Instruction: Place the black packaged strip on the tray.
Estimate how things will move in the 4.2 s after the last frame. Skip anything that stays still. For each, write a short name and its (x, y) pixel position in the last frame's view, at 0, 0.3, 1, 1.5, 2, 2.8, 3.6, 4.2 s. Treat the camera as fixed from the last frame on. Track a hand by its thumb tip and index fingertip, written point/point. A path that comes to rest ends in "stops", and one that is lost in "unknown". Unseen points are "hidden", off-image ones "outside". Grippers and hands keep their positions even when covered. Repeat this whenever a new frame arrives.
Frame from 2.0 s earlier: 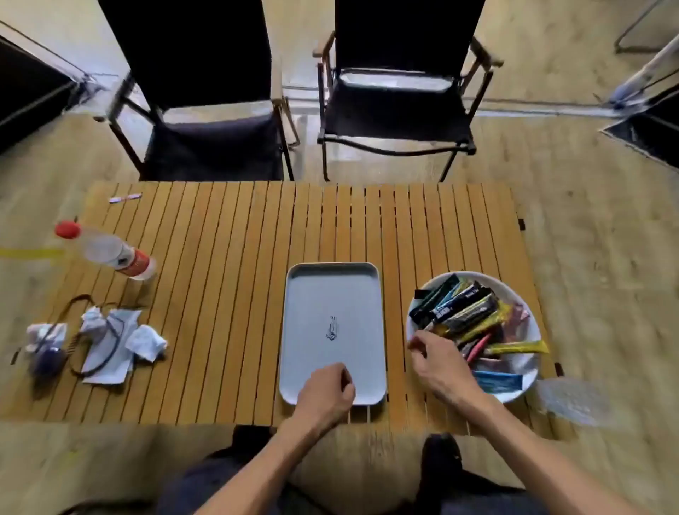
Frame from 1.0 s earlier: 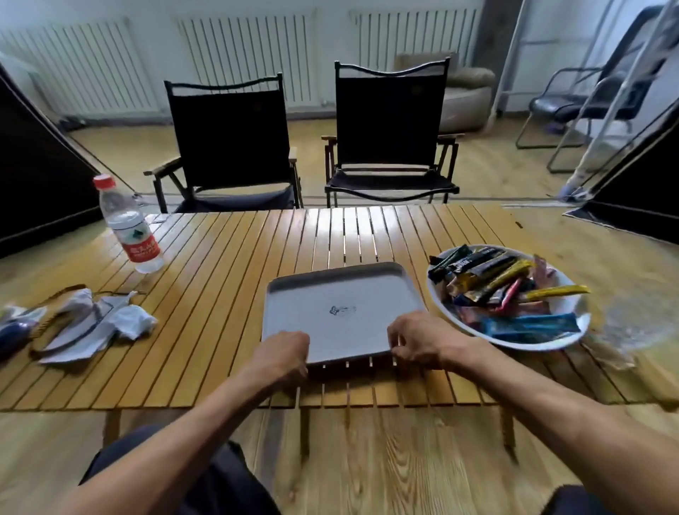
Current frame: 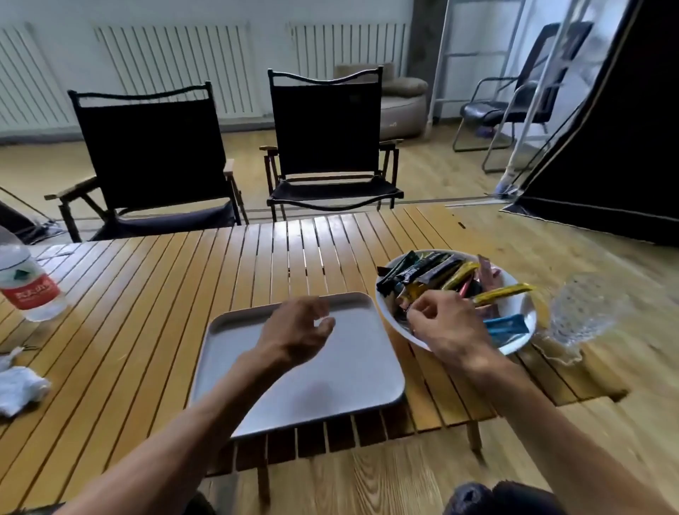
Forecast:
bunch of black and yellow packets: hidden hidden hidden (469, 249) (483, 276) (478, 267) (453, 268) (489, 252)
small bunch of yellow packets: hidden hidden hidden hidden (456, 233) (417, 220) (419, 230) (437, 228)
left hand: (335, 317)/(329, 318) (422, 263)/(416, 263) (441, 270)/(439, 269) (454, 266)/(453, 262) (416, 262)/(416, 266) (385, 260)/(391, 265) (381, 264)/(388, 269) (391, 263)/(397, 268)
right hand: (407, 309)/(407, 315) (469, 264)/(470, 273) (468, 283)/(473, 285) (475, 238)/(467, 255) (461, 281)/(476, 279) (467, 266)/(477, 276) (438, 276)/(451, 280) (480, 247)/(478, 252)

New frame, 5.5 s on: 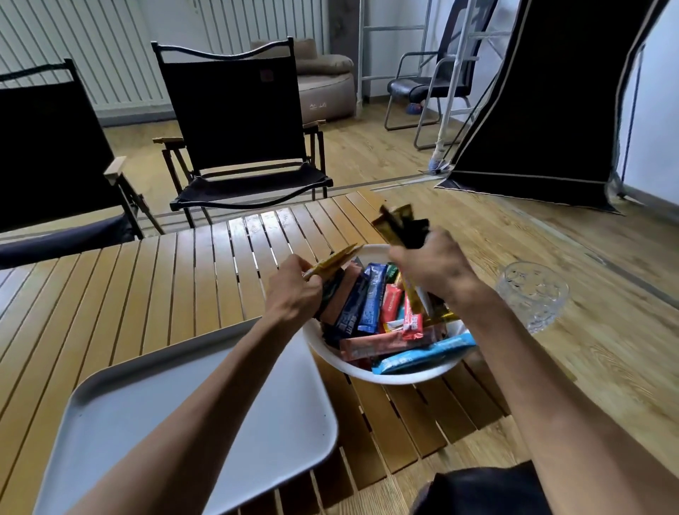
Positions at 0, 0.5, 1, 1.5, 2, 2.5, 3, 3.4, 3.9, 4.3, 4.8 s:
bunch of black and yellow packets: (414, 255) (418, 284) (432, 269) (447, 256) (443, 249) (442, 266) (429, 267) (393, 282) (372, 297) (364, 311) (334, 327)
small bunch of yellow packets: (331, 262) (306, 250) (336, 240) (380, 286) stops
black stick packet: hidden hidden hidden hidden hidden (322, 283) (307, 266) (286, 320) (245, 425) (268, 427) (252, 439)
left hand: (319, 273)/(314, 269) (303, 273)/(301, 274) (326, 255)/(320, 252) (324, 294)/(310, 292) (377, 255)/(379, 256) (393, 311)/(377, 286) (289, 274)/(288, 276) (201, 407)/(186, 421) (272, 424)/(258, 416) (272, 427)/(271, 417) (240, 357)/(251, 379)
right hand: (387, 250)/(394, 254) (396, 289)/(396, 290) (412, 259)/(406, 264) (421, 251)/(421, 258) (411, 234)/(412, 242) (423, 260)/(436, 251) (409, 264)/(417, 260) (379, 273)/(388, 264) (350, 294)/(357, 283) (335, 297)/(339, 292) (299, 315)/(303, 319)

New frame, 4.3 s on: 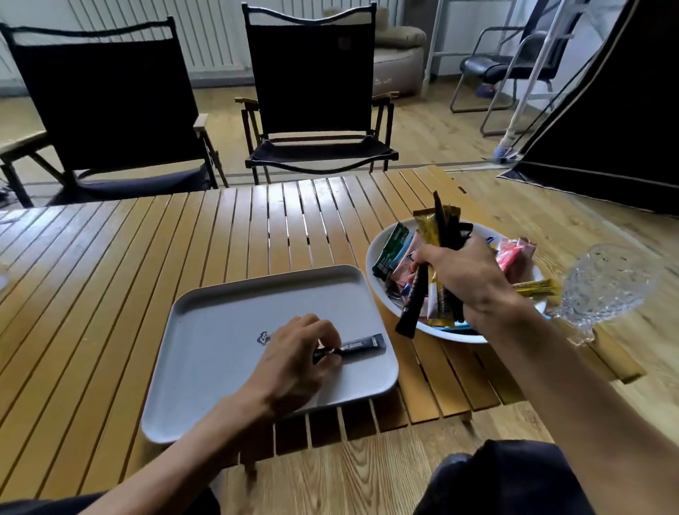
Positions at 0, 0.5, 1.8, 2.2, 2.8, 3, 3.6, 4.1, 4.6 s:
bunch of black and yellow packets: (439, 265) (407, 277) (404, 274) (421, 269) (432, 264) (432, 265) (414, 271) (398, 286) (438, 264)
black stick packet: hidden (350, 282) (342, 330) stops
black stick packet: hidden hidden hidden (340, 248) (346, 303) (337, 311) (348, 308) stops
left hand: (340, 356)/(340, 346) (328, 285)/(334, 306) (383, 235)/(375, 227) (294, 237)/(297, 230) (352, 318)/(350, 287) (354, 326)/(363, 307) (357, 258)/(359, 253) (363, 251)/(372, 247) (293, 264)/(297, 261)
right hand: (413, 249)/(417, 246) (377, 262)/(378, 267) (374, 279)/(385, 267) (395, 270)/(403, 257) (405, 261)/(414, 253) (402, 265)/(413, 256) (389, 277)/(395, 265) (370, 295)/(378, 279) (412, 259)/(420, 240)

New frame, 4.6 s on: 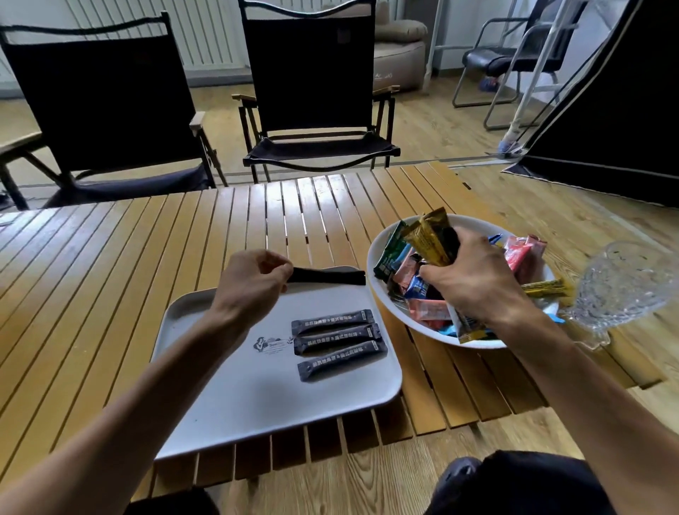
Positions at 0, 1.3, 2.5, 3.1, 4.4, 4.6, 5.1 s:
bunch of black and yellow packets: (443, 265) (432, 269) (437, 272) (434, 273) (412, 293) (412, 291) (434, 278)
black stick packet: (324, 276) (344, 304) (331, 313) stops
black stick packet: hidden hidden (319, 274) (326, 295) hidden hidden (331, 304)
black stick packet: hidden hidden hidden hidden hidden (401, 274) (350, 368)
left hand: (290, 266)/(294, 264) (337, 320)/(348, 309) (282, 263)/(286, 260) (286, 299)/(304, 296) (402, 266)/(400, 253) (379, 264)/(384, 258) (310, 379)/(315, 372)
right hand: (416, 260)/(424, 241) (404, 270)/(414, 256) (409, 269)/(417, 257) (403, 272)/(412, 253) (387, 301)/(390, 285) (388, 302)/(390, 287) (409, 283)/(414, 267)

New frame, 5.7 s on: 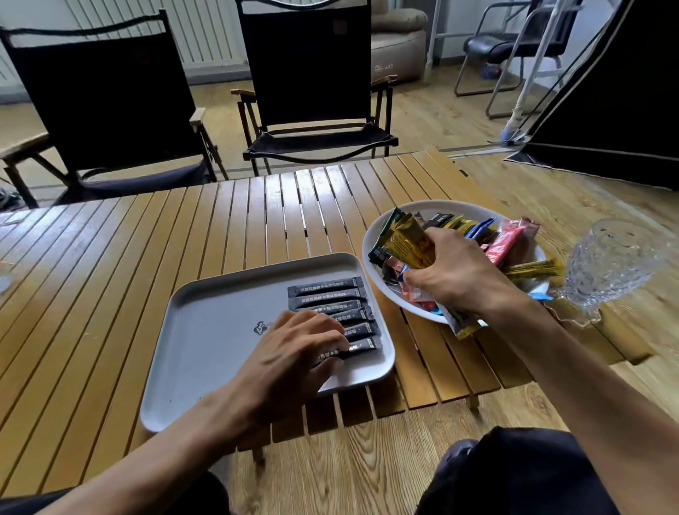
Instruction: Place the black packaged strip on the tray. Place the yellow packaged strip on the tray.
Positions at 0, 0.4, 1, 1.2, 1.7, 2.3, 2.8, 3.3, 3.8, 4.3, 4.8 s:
bunch of black and yellow packets: (422, 260) (414, 263) (377, 279) (382, 262) (402, 253) (398, 257) (419, 257) (418, 263) (389, 260) hidden hidden
yellow stick packet: hidden hidden (346, 276) (316, 255) (296, 254) (311, 269) (313, 246) (331, 272) (313, 274) stops
yellow stick packet: hidden hidden hidden hidden hidden hidden hidden hidden (371, 265) (320, 235) (317, 264)
yellow stick packet: hidden hidden hidden hidden hidden hidden hidden hidden (396, 258) (425, 254) (423, 250)
left hand: (342, 365)/(349, 350) (345, 360)/(349, 348) (317, 261)/(327, 267) (274, 240)/(286, 239) (284, 256)/(286, 252) (295, 269)/(290, 254) (302, 251)/(314, 244) (320, 268)/(323, 271) (352, 244)/(357, 247) (290, 248)/(298, 245) (292, 262)/(292, 259)
right hand: (399, 267)/(403, 252) (393, 274)/(394, 259) (353, 313)/(355, 281) (359, 288)/(358, 273) (370, 254)/(371, 260) (368, 268)/(371, 266) (383, 260)/(387, 254) (392, 242)/(390, 249) (371, 250)/(367, 252) (396, 229)/(394, 234) (397, 230)/(395, 233)

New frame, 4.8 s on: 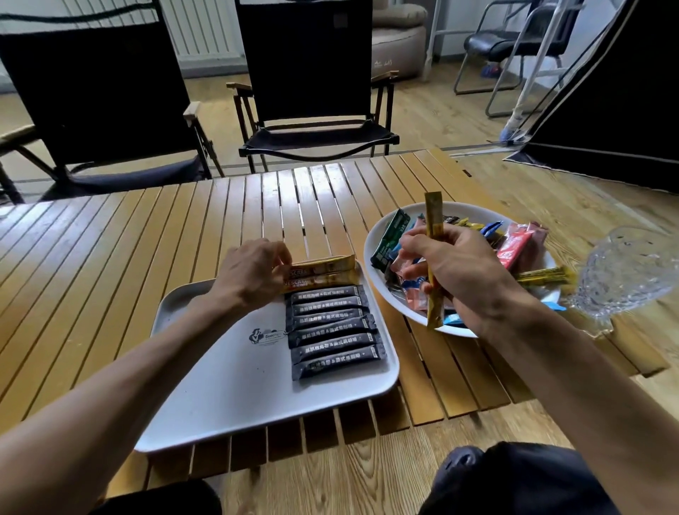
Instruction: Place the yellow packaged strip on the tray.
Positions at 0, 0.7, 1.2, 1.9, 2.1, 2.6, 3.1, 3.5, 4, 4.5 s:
small bunch of yellow packets: (467, 225) (467, 225) (467, 225) (467, 225) (467, 225) (467, 225) (470, 224) outside outside (488, 205)
yellow stick packet: (435, 260) (404, 266) (358, 280) (348, 375) (348, 375) (333, 383) stops
yellow stick packet: (543, 277) (543, 277) (543, 277) (543, 277) (543, 277) (543, 277) (543, 277) (543, 277) (557, 212) (333, 259)
left hand: (289, 266)/(289, 262) (311, 276)/(309, 259) (329, 312)/(332, 294) (325, 391)/(330, 378) (328, 390)/(333, 374) (454, 265)/(443, 242) (436, 216)/(437, 216) (463, 219)/(466, 211) (538, 221)/(525, 233) (330, 248)/(343, 256)
right hand: (403, 235)/(401, 238) (410, 232)/(390, 250) (382, 254)/(374, 268) (405, 238)/(400, 245) (419, 229)/(409, 239) (510, 222)/(498, 214) (475, 246)/(471, 205) (575, 83)/(566, 131) (580, 110)/(579, 122) (479, 229)/(483, 233)

